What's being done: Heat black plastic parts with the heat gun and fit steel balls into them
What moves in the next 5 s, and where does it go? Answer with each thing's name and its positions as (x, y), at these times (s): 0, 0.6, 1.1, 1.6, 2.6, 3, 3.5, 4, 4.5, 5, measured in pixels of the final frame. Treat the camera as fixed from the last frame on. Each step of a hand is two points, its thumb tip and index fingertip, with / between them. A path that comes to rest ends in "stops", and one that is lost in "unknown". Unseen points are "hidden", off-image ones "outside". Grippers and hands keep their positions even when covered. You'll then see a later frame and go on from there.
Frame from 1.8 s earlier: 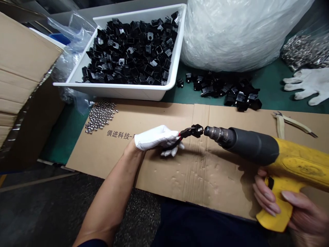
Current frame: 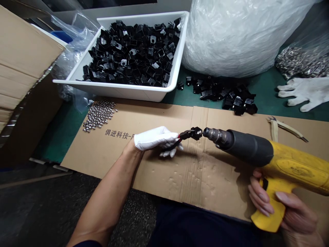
red and black handled pliers: (179, 138) (182, 133) (188, 134) (191, 134) (192, 136) (192, 136) (180, 131) stops
black plastic part: (196, 133) (193, 119) (194, 123) (198, 125) (201, 126) (201, 126) (190, 129) stops
small steel ball stud: (200, 132) (198, 118) (199, 121) (203, 122) (206, 123) (206, 122) (194, 126) stops
left hand: (180, 136)/(183, 151) (184, 134)/(183, 143) (196, 138)/(185, 133) (199, 137)/(187, 131) (201, 138)/(188, 132) (200, 138)/(188, 132) (188, 127)/(178, 130) (187, 126)/(179, 130) (189, 125)/(180, 131) (185, 125)/(179, 131)

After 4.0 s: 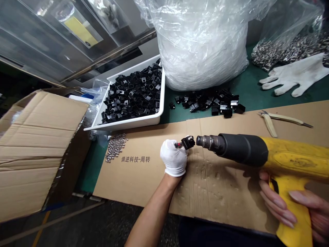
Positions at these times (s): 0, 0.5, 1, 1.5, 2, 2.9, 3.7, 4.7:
yellow heat gun: (276, 159) (274, 160) (275, 160) (275, 161) (273, 163) (272, 165) (275, 165) (275, 163)
black plastic part: (188, 142) (190, 143) (189, 141) (191, 141) (193, 140) (195, 140) stops
small steel ball stud: (191, 139) (193, 139) (192, 138) (195, 137) (196, 137) (198, 136) stops

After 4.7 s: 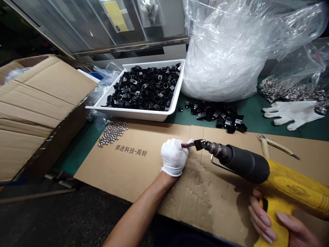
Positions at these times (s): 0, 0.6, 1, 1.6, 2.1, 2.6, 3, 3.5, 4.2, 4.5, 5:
yellow heat gun: (273, 178) (268, 178) (296, 177) outside outside stops
red and black handled pliers: (186, 145) (183, 146) (179, 139) (190, 134) (190, 162) (185, 168) (190, 172) (191, 173) (194, 177) (199, 183) (199, 178)
black plastic part: (199, 144) (196, 144) (187, 134) (196, 123) (194, 146) (192, 153) (200, 160) (202, 162) (204, 164) (205, 166) (202, 164)
L-shaped metal hex key: (223, 167) (223, 167) (223, 167) (223, 167) (223, 167) (223, 160) (223, 158) (225, 162) (221, 171) (222, 173) (214, 168)
small steel ball stud: (203, 141) (200, 141) (191, 131) (201, 122) (196, 146) (195, 153) (203, 160) (206, 162) (208, 165) (209, 167) (206, 164)
left hand: (186, 140)/(182, 147) (184, 140)/(182, 147) (185, 138)/(179, 139) (192, 138)/(191, 129) (189, 162)/(196, 167) (187, 172)/(190, 174) (192, 177)/(195, 173) (195, 178)/(197, 175) (198, 179)/(198, 193) (200, 181)/(204, 197) (199, 174)/(204, 191)
right hand: (277, 211)/(257, 199) (275, 210)/(256, 197) (315, 215)/(277, 189) outside (252, 182)/(252, 173) (226, 164)/(225, 166) (226, 167)/(219, 152) (226, 168)/(219, 154) (224, 176)/(215, 167) (225, 176)/(217, 168) (216, 171)/(211, 166)

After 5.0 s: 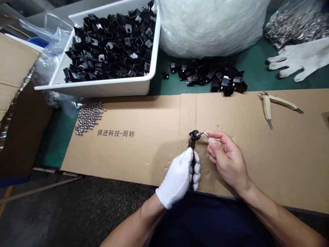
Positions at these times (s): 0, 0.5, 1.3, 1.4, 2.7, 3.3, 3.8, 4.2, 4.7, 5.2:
red and black handled pliers: (192, 150) (190, 150) (192, 153) (193, 153) (183, 166) (168, 162) (88, 163) (89, 163) stops
black plastic part: (195, 135) (192, 135) (192, 136) (193, 137) (195, 152) (176, 145) (74, 152) (78, 154) (80, 152) (80, 150)
L-shaped metal hex key: (208, 137) (200, 136) (199, 139) (200, 140) (203, 153) (186, 147) (106, 134) (96, 121) (89, 123) (71, 123)
small steel ball stud: (199, 134) (195, 134) (196, 135) (197, 136) (199, 149) (188, 147) (118, 130) (103, 117) hidden hidden
left hand: (192, 146)/(198, 161) (191, 146)/(197, 160) (192, 150)/(201, 163) (191, 151)/(201, 165) (183, 160)/(187, 178) (168, 157)/(174, 174) (78, 165)/(101, 158) (81, 166)/(101, 160) (84, 164)/(103, 158) (86, 160)/(105, 155)
right hand: (210, 140)/(205, 136) (205, 141)/(202, 137) (206, 146)/(205, 140) (207, 148)/(206, 141) (211, 150)/(204, 148) (199, 144)/(199, 149) (121, 127)/(126, 131) (101, 118)/(108, 115) (98, 122)/(102, 117) (89, 122)/(99, 120)

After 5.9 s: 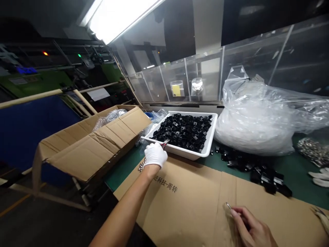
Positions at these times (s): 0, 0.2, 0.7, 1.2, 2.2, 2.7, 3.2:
red and black handled pliers: (163, 145) (177, 147) (206, 158) (208, 158) (212, 158) (214, 157) (214, 158)
L-shaped metal hex key: (208, 193) (231, 207) (238, 209) (236, 210) (233, 212) (234, 212) (237, 208)
left hand: (162, 152)/(158, 148) (177, 156)/(175, 154) (209, 164)/(203, 162) (212, 164)/(207, 159) (214, 165)/(207, 162) (215, 162)/(208, 159) (218, 160)/(215, 163)

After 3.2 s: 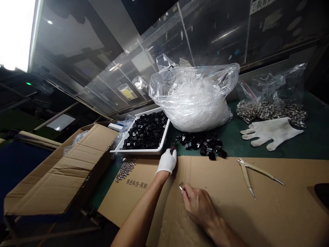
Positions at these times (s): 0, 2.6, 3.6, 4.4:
yellow heat gun: (322, 192) (272, 203) (255, 209) (256, 209)
red and black handled pliers: (172, 150) (171, 177) stops
black plastic part: (173, 145) (178, 164) (175, 168) (178, 168)
L-shaped metal hex key: (182, 188) (187, 193) stops
left hand: (175, 150)/(174, 153) (169, 178)/(179, 180) (167, 180)/(177, 178) (171, 182)/(178, 182)
right hand: (181, 194)/(183, 192) outside/(239, 233) (236, 240)/(229, 225) (244, 244)/(230, 225)

